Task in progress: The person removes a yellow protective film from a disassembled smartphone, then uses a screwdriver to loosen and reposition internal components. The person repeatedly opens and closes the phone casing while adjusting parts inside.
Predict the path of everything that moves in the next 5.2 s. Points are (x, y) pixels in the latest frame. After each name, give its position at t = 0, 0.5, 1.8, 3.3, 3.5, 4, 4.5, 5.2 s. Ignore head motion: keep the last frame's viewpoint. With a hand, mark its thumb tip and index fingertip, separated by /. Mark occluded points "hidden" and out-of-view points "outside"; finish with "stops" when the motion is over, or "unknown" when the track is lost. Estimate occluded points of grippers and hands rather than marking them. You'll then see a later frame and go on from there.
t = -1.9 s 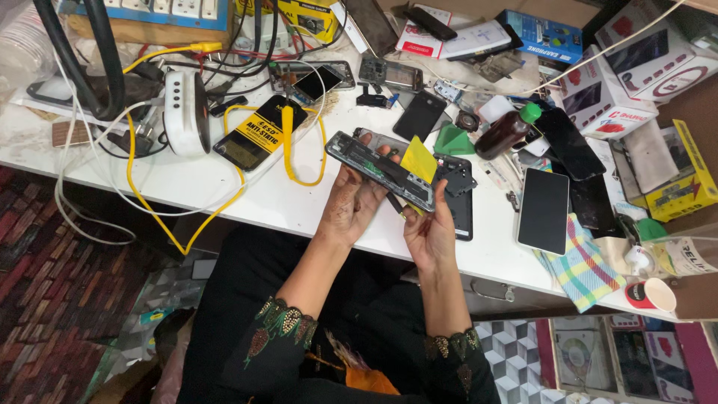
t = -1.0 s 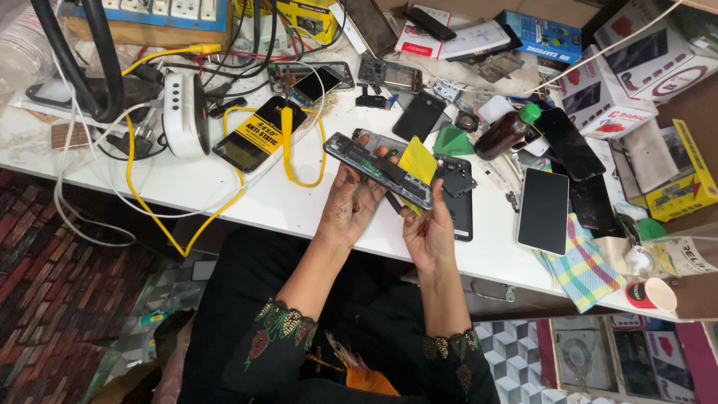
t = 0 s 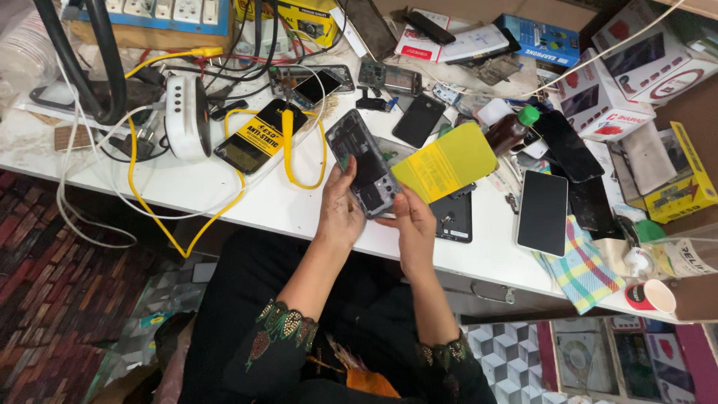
gray smartphone with its back removed: (363, 164) (365, 174) (380, 195) (398, 206) (400, 207) (401, 206) (398, 205) (379, 190)
yellow anti-static film sheet: (444, 164) (476, 181) (470, 181) (508, 136) (514, 116) (480, 88) (496, 98) (449, 178)
left hand: (348, 160)/(356, 150) (350, 160)/(376, 160) (379, 171)/(391, 175) (409, 196)/(406, 182) (412, 197)/(408, 182) (412, 197)/(408, 184) (409, 191)/(407, 183) (382, 169)/(387, 170)
right hand: (400, 195)/(391, 180) (417, 201)/(473, 185) (403, 198)/(411, 189) (437, 162)/(442, 161) (442, 159)/(447, 155) (442, 156)/(440, 142) (438, 154)/(442, 148) (400, 204)/(401, 201)

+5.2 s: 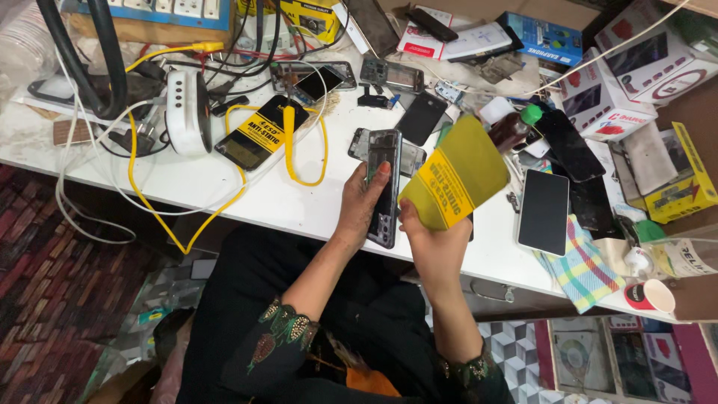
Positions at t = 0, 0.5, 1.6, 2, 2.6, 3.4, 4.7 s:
gray smartphone with its back removed: (383, 187) (382, 186) (372, 171) (364, 155) (365, 164) stops
yellow anti-static film sheet: (454, 176) (447, 209) (468, 197) (460, 167) (454, 173) (461, 192) (453, 168)
left hand: (386, 166)/(391, 167) (384, 164)/(389, 168) (359, 158)/(378, 162) (365, 155)/(376, 136) (363, 162)/(379, 152) stops
right hand: (404, 202)/(405, 198) (397, 227)/(403, 222) (409, 214)/(413, 209) (408, 185)/(410, 178) (401, 195)/(407, 183) (399, 203)/(407, 196) (400, 198)/(401, 190)

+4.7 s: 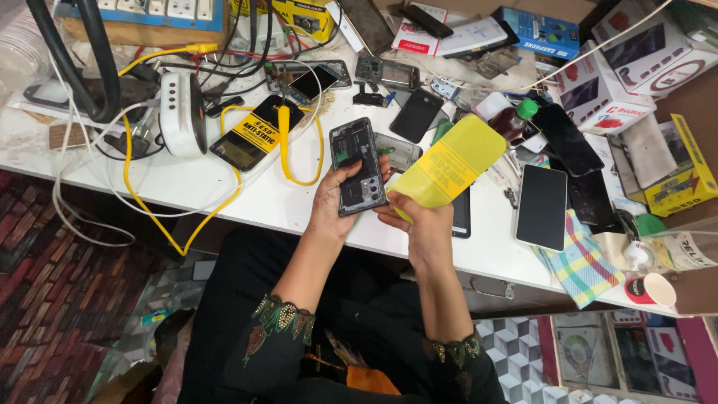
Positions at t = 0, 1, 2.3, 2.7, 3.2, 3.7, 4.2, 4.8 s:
yellow anti-static film sheet: (448, 164) (456, 195) (444, 228) (441, 228) (428, 221) (426, 219) (451, 242) (512, 187)
right hand: (395, 196)/(396, 187) (393, 206)/(398, 200) (385, 211)/(389, 205) (380, 210)/(386, 204) (368, 213)/(372, 209) (367, 219)/(371, 212) (396, 225)/(398, 219) (513, 226)/(527, 218)

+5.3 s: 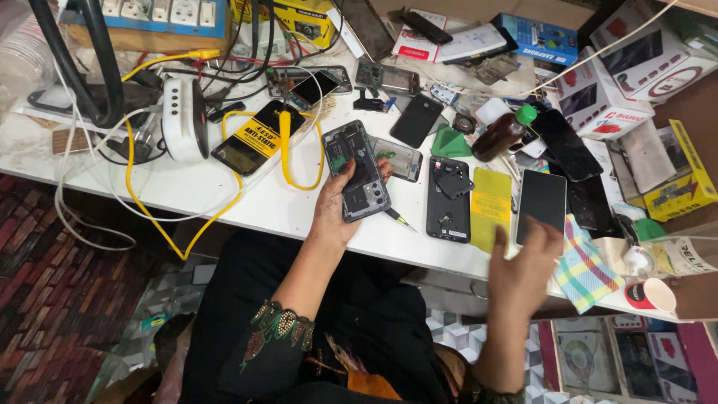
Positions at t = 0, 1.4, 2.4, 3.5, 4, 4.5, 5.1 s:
gray smartphone with its back removed: (356, 171) (378, 186) (383, 187) (414, 194) (422, 194) (396, 190) (368, 181)
left hand: (348, 160)/(369, 155) (353, 165)/(375, 162) (358, 164)/(380, 166) (336, 176)/(352, 177) (361, 182)/(364, 179) (392, 203)/(383, 165) (363, 183)/(371, 159)
right hand: (499, 227)/(529, 218) (409, 183)/(405, 169) (394, 204)/(386, 193) (429, 203)/(426, 195) (430, 203)/(428, 198) (410, 194)/(403, 187) (390, 205)/(376, 181)

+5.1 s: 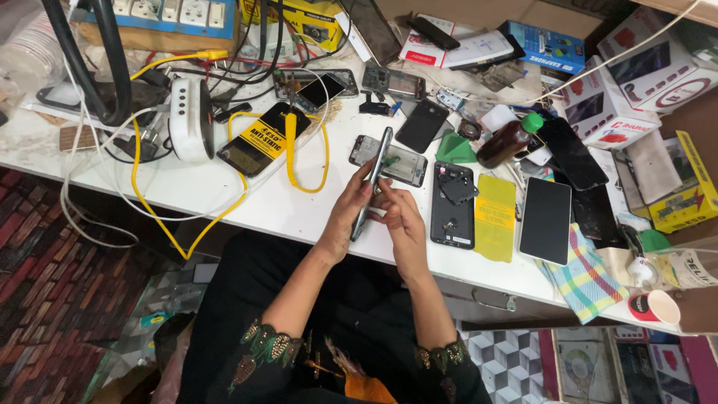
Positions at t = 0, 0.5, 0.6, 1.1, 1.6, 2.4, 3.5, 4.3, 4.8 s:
gray smartphone with its back removed: (371, 184) (367, 184) (369, 186) (380, 191) (381, 192) (379, 195) stops
left hand: (366, 186)/(375, 162) (342, 170)/(381, 167) (345, 170)/(383, 170) (356, 175)/(389, 179) (357, 178)/(386, 182) (357, 177)/(379, 181) (364, 179)/(389, 187) (362, 177)/(397, 186) (362, 177)/(396, 187)
right hand: (393, 209)/(379, 185) (397, 202)/(406, 176) (395, 203)/(407, 173) (387, 217)/(401, 175) (387, 218)/(405, 181) (382, 203)/(391, 200) (414, 195)/(420, 191) (419, 195)/(419, 173) (423, 192)/(434, 170)

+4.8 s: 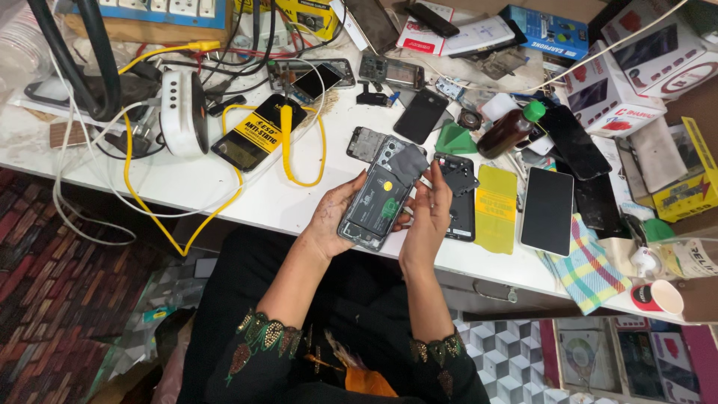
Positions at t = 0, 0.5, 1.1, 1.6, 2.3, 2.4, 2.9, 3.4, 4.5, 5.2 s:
right hand: (422, 186)/(434, 162) (426, 190)/(415, 171) (395, 193)/(392, 179) (410, 198)/(406, 189) (410, 202)/(415, 192) (408, 202)/(412, 192) (405, 202)/(410, 192) (403, 207)/(407, 196) (404, 203)/(403, 200) (404, 205)/(402, 204)

